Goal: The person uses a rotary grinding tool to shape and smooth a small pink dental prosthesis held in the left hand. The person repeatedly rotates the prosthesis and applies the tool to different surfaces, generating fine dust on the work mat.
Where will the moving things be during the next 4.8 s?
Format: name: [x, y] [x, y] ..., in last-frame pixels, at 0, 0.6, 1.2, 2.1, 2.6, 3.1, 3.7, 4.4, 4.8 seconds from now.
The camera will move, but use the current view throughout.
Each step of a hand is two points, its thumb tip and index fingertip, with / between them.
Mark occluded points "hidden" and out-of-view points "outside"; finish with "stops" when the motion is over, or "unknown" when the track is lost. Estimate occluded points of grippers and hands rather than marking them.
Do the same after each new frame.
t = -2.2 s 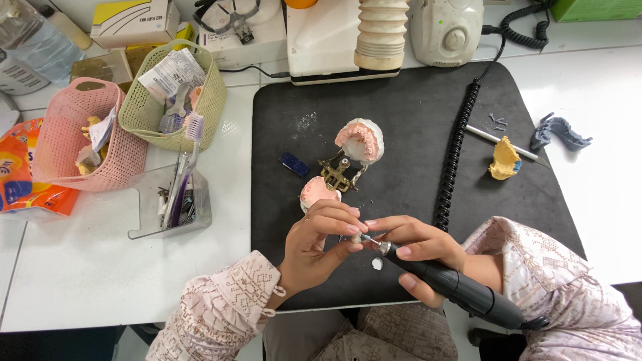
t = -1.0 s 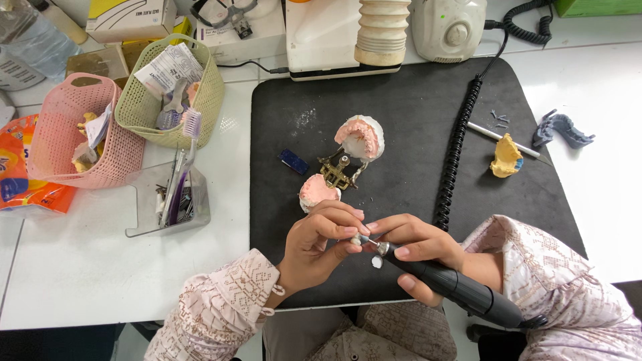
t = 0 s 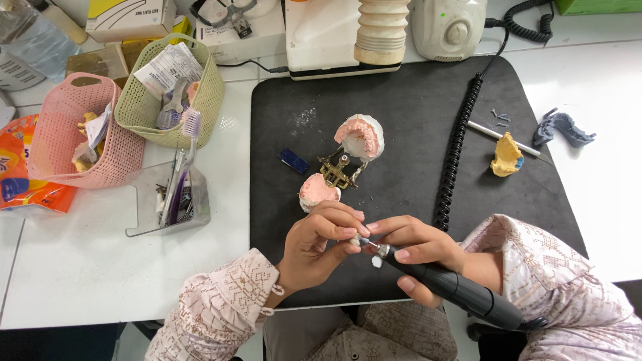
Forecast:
black rotary grinding handpiece: [451, 286] [453, 284] [453, 217] [445, 203] [443, 204] [443, 205] [444, 206] [440, 238] [435, 274]
small dental prosthesis: [355, 240] [355, 239] [311, 162] hidden hidden hidden hidden hidden [349, 223]
left hand: [359, 250]/[348, 236] [358, 250]/[348, 237] [304, 171]/[304, 160] [321, 211]/[317, 205] [313, 215]/[311, 204] [315, 216]/[314, 200] [309, 216]/[295, 206] [331, 217]/[325, 210] [347, 230]/[343, 217]
right hand: [405, 274]/[402, 253] [405, 273]/[403, 251] [412, 193]/[408, 175] [408, 183]/[402, 169] [407, 183]/[399, 169] [406, 185]/[398, 172] [407, 186]/[399, 172] [405, 220]/[405, 195] [398, 269]/[394, 244]

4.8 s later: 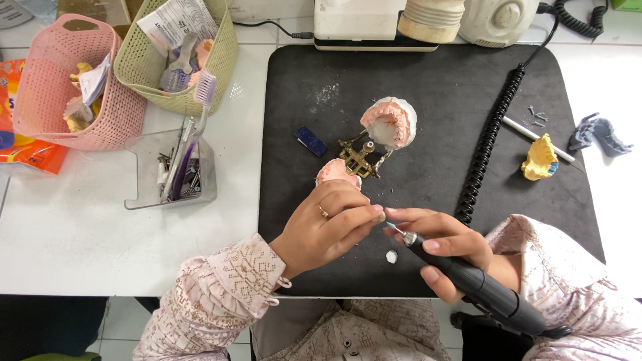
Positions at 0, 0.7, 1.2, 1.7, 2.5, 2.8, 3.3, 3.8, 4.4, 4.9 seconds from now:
black rotary grinding handpiece: [471, 281] [480, 247] stops
right hand: [427, 269]/[429, 244] [435, 237]/[426, 220] [433, 239]/[425, 220] [434, 240]/[427, 219] [430, 243]/[425, 222] stops

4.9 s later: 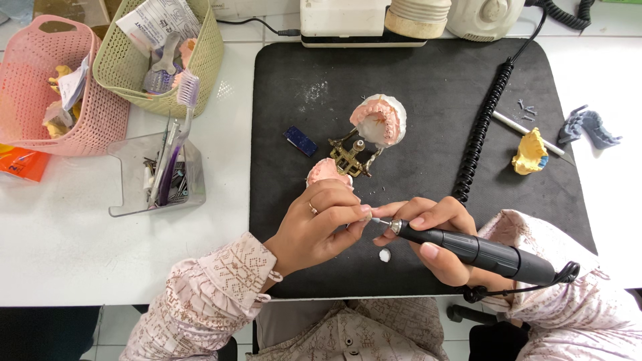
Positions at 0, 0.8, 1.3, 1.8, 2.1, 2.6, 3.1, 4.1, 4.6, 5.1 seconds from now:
black rotary grinding handpiece: [471, 250] [463, 263] stops
left hand: [367, 222]/[365, 212] [368, 219]/[354, 221] stops
right hand: [426, 244]/[417, 225] [416, 252]/[412, 230] stops

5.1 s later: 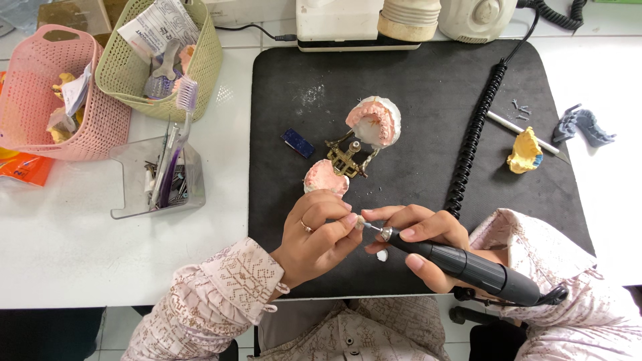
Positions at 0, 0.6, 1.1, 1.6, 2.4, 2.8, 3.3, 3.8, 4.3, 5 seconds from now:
black rotary grinding handpiece: [458, 263] [459, 261] [459, 260] [458, 260] [458, 243] [461, 242] [461, 250] [458, 262] [455, 283] [447, 284]
left hand: [364, 225]/[353, 221] [361, 218]/[353, 217] [363, 220]/[355, 217] [362, 220]/[354, 217] [354, 225]/[363, 225] [348, 214]/[363, 214] [352, 216]/[362, 210] [357, 226]/[362, 215] [361, 232]/[356, 226] [365, 233]/[354, 231]
right hand: [410, 255]/[406, 232] [413, 253]/[409, 229] [413, 252]/[409, 229] [412, 251]/[407, 229] [415, 225]/[412, 200] [420, 223]/[416, 198] [421, 236]/[419, 207] [422, 252]/[418, 222] [413, 278]/[412, 249] [403, 278]/[404, 249]

